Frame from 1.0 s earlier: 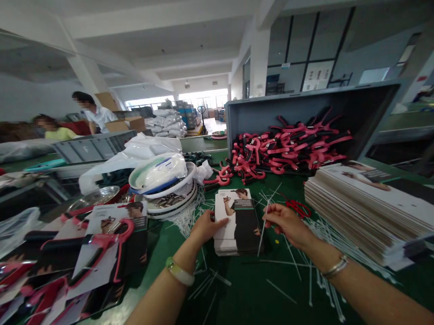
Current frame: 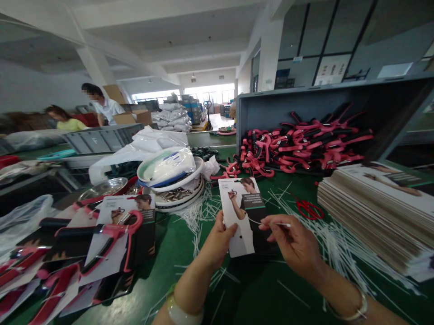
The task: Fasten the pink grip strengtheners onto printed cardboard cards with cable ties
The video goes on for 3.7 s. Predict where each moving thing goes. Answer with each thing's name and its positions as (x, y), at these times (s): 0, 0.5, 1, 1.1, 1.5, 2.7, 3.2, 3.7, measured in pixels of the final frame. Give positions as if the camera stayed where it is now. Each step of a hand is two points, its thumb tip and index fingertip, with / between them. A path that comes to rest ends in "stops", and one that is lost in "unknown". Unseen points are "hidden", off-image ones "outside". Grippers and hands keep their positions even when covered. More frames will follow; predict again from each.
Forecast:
printed cardboard card: (244, 214) (252, 220) (264, 230) (264, 230) (239, 219) (216, 214) (222, 219) (251, 218)
white cable tie: (267, 224) (261, 226) (265, 247) (257, 242) (229, 225) (226, 215) (232, 211) hidden
left hand: (240, 223)/(232, 209) (247, 229)/(240, 215) (250, 240)/(246, 215) (251, 242)/(247, 217) (230, 228)/(236, 211) (220, 223)/(223, 215) (225, 225)/(228, 217) (237, 226)/(235, 211)
right hand: (273, 226)/(268, 222) (261, 226)/(256, 226) (270, 216)/(270, 222) unknown

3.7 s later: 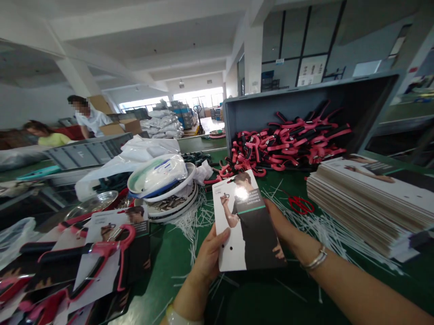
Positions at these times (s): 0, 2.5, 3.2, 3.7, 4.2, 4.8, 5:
printed cardboard card: (245, 219) (240, 234) (243, 226) (211, 221) (234, 222) (221, 233) (199, 230)
white cable tie: hidden (226, 233) (231, 226) (229, 202) (218, 220) (210, 224) (216, 224)
left hand: (231, 229)/(229, 214) (225, 238)/(231, 223) (232, 232)/(229, 229) (210, 222)/(215, 219) (219, 222)/(220, 223) (213, 225)/(215, 226) (206, 224)/(211, 219)

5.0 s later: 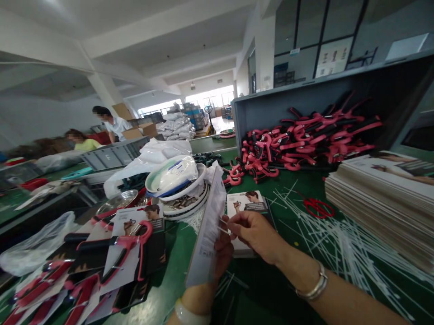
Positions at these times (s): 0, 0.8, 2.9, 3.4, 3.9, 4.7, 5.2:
printed cardboard card: (208, 230) (241, 230) (248, 222) (246, 219) (244, 218) (244, 219) (254, 221)
white cable tie: hidden hidden (277, 194) (259, 225) (262, 238) (253, 229) (262, 237)
left hand: (215, 224)/(219, 220) (228, 225)/(227, 226) (235, 230)/(227, 230) (229, 231)/(228, 215) (228, 225)/(225, 214) (229, 226)/(232, 217) (252, 235)/(253, 231)
right hand: (226, 225)/(229, 227) (234, 217)/(235, 226) (281, 205)/(279, 208) (282, 230)/(275, 228) (306, 238)/(284, 244) (276, 225)/(265, 228) (276, 250)/(261, 238)

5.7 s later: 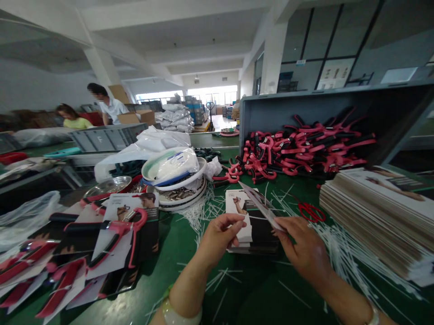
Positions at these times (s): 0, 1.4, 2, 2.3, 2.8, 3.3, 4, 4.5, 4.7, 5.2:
printed cardboard card: (262, 208) (259, 206) (251, 214) (247, 214) (253, 215) (256, 217) (253, 218) (259, 218) (257, 219) (252, 219)
white cable tie: (256, 217) (263, 224) (233, 231) hidden hidden hidden hidden hidden hidden hidden
pink grip strengthener: hidden hidden hidden hidden (256, 169) (258, 182) (261, 196) (261, 197) (255, 197) (252, 218)
left hand: (244, 221)/(244, 219) (263, 209)/(260, 215) (235, 218)/(236, 221) (233, 227)/(231, 213) (238, 234)/(233, 211) (238, 233)/(234, 211) (237, 232)/(234, 211) (237, 232)/(234, 211) (237, 232)/(234, 212) (221, 230)/(227, 205)
right hand: (278, 229)/(274, 220) (274, 231)/(271, 223) (252, 240)/(248, 237) (241, 239)/(242, 232) (254, 168)/(255, 166) (272, 186)/(266, 184) (278, 209)/(270, 199) (280, 206)/(268, 199) (277, 206)/(264, 197) (279, 235)/(262, 223)

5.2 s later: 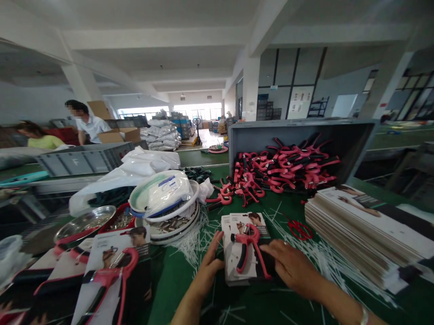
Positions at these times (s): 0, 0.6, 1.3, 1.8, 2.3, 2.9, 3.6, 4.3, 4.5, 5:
pink grip strengthener: (249, 246) (251, 243) (251, 243) (251, 243) (250, 243) (251, 243) (247, 240) (245, 240) (246, 239) (241, 237)
left hand: (219, 262)/(223, 232) (252, 223)/(254, 225) (249, 233)/(252, 232) (249, 232)/(253, 233) (249, 232)/(252, 233) (250, 234)/(253, 234) (243, 235)/(241, 223) (245, 237)/(242, 231) (244, 236)/(242, 227) (230, 253)/(230, 252)
right hand: (275, 261)/(258, 250) (255, 241)/(251, 245) (251, 236)/(251, 241) (252, 236)/(252, 241) (251, 236)/(251, 240) (250, 236)/(251, 239) (245, 231)/(243, 233) (252, 247)/(249, 253) (256, 255)/(253, 258) (243, 251)/(241, 254)

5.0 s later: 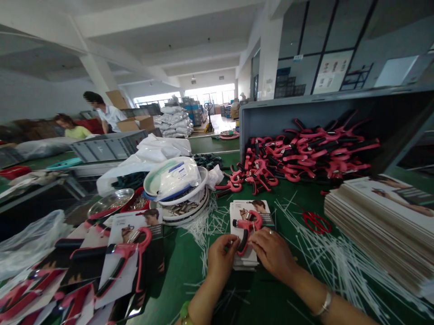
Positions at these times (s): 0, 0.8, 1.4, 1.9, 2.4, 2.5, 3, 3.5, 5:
white cable tie: (243, 246) (248, 237) (244, 239) (249, 239) (247, 236) (246, 238) (247, 238) (252, 240) hidden
left hand: (238, 241)/(238, 240) (234, 240)/(241, 235) (240, 241)/(245, 238) (245, 242)/(248, 241) (238, 239)/(240, 231) (239, 240)/(243, 233) (240, 238)/(240, 228) (244, 240)/(247, 237) (240, 239)/(234, 238)
right hand: (251, 241)/(249, 243) (248, 235)/(248, 239) (247, 241)/(249, 246) (251, 242)/(248, 242) (262, 231)/(258, 234) (254, 238)/(249, 231) (259, 239)/(251, 240) (263, 243)/(255, 244) (258, 251)/(255, 250)

